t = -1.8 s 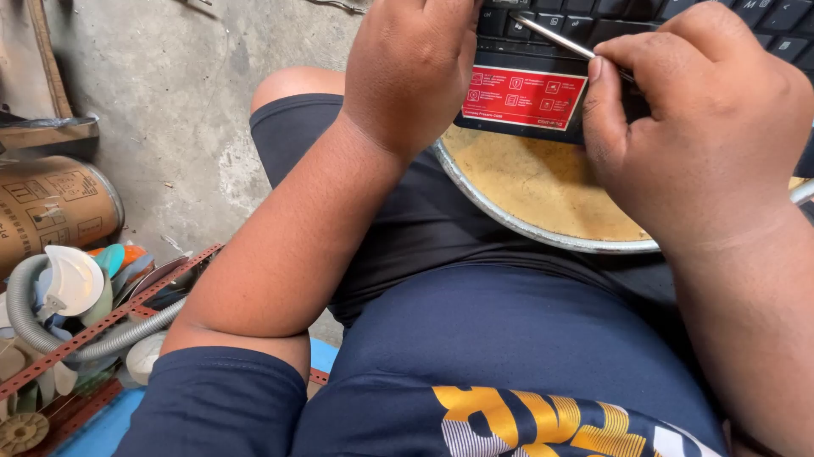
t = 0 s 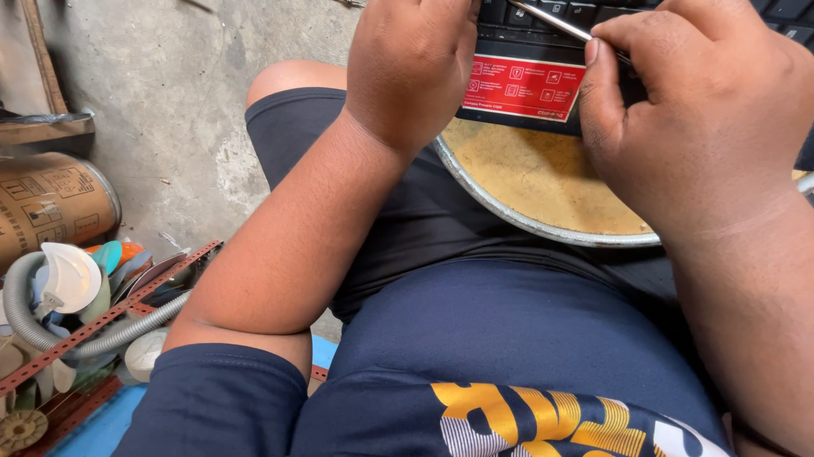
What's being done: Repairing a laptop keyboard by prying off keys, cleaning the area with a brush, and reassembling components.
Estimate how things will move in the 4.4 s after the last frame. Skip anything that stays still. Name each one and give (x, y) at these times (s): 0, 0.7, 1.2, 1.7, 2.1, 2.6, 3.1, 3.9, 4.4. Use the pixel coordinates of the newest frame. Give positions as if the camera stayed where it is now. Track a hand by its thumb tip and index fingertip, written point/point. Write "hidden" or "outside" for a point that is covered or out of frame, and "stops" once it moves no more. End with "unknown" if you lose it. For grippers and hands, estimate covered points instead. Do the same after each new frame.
red-handled screwdriver: (595, 43) (586, 42) (577, 39) (582, 97) (539, 168) (540, 160) stops
black keycap with metal wire: hidden hidden hidden hidden (490, 107) (493, 135) (492, 149) (474, 159) (474, 159)
right hand: (610, 39)/(611, 39) (619, 39)/(617, 34) (615, 43)/(611, 34) (623, 100)/(627, 86) (593, 187)/(593, 170) (704, 187)/(715, 163) (676, 180)/(690, 163) unknown

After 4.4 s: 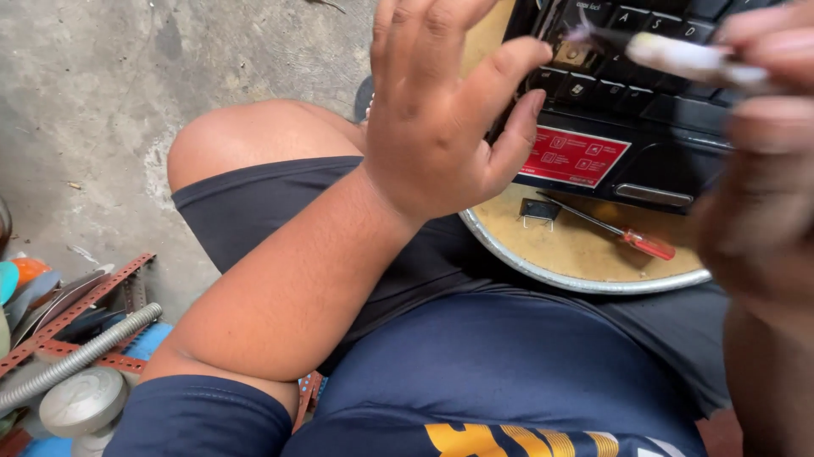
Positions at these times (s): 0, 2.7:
white-handled brush with pink bristles: (700, 62) (722, 47)
left hand: (535, 79)/(545, 46) (527, 76)/(514, 14)
right hand: (759, 103)/(736, 114) (658, 38)/(647, 43)

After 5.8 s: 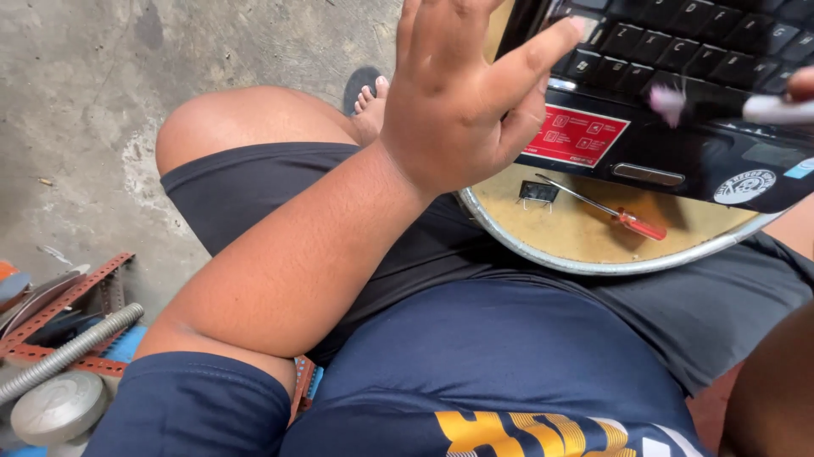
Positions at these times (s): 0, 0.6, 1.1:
black keycap with metal wire: (538, 192) (551, 183) (561, 176)
white-handled brush with pink bristles: hidden (679, 203) (656, 188)
left hand: (534, 65)/(575, 23) (576, 168)/(579, 147) (537, 187)/(541, 171)

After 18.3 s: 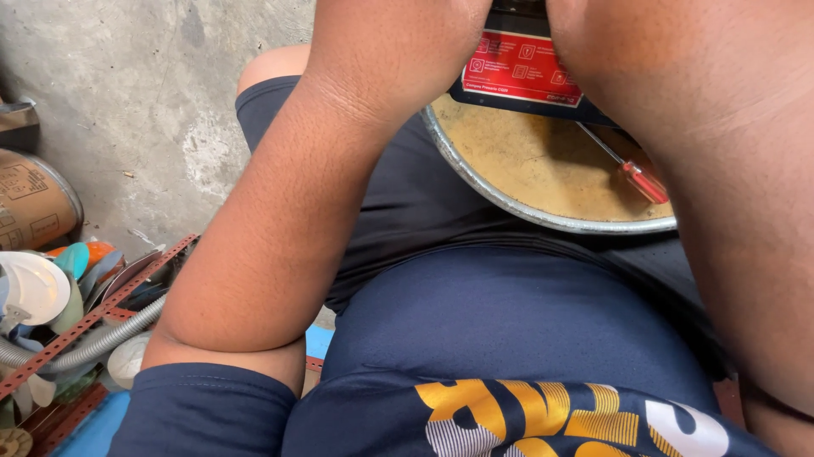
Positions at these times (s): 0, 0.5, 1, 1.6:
red-handled screwdriver: (617, 159) (617, 159) (617, 159) (583, 155)

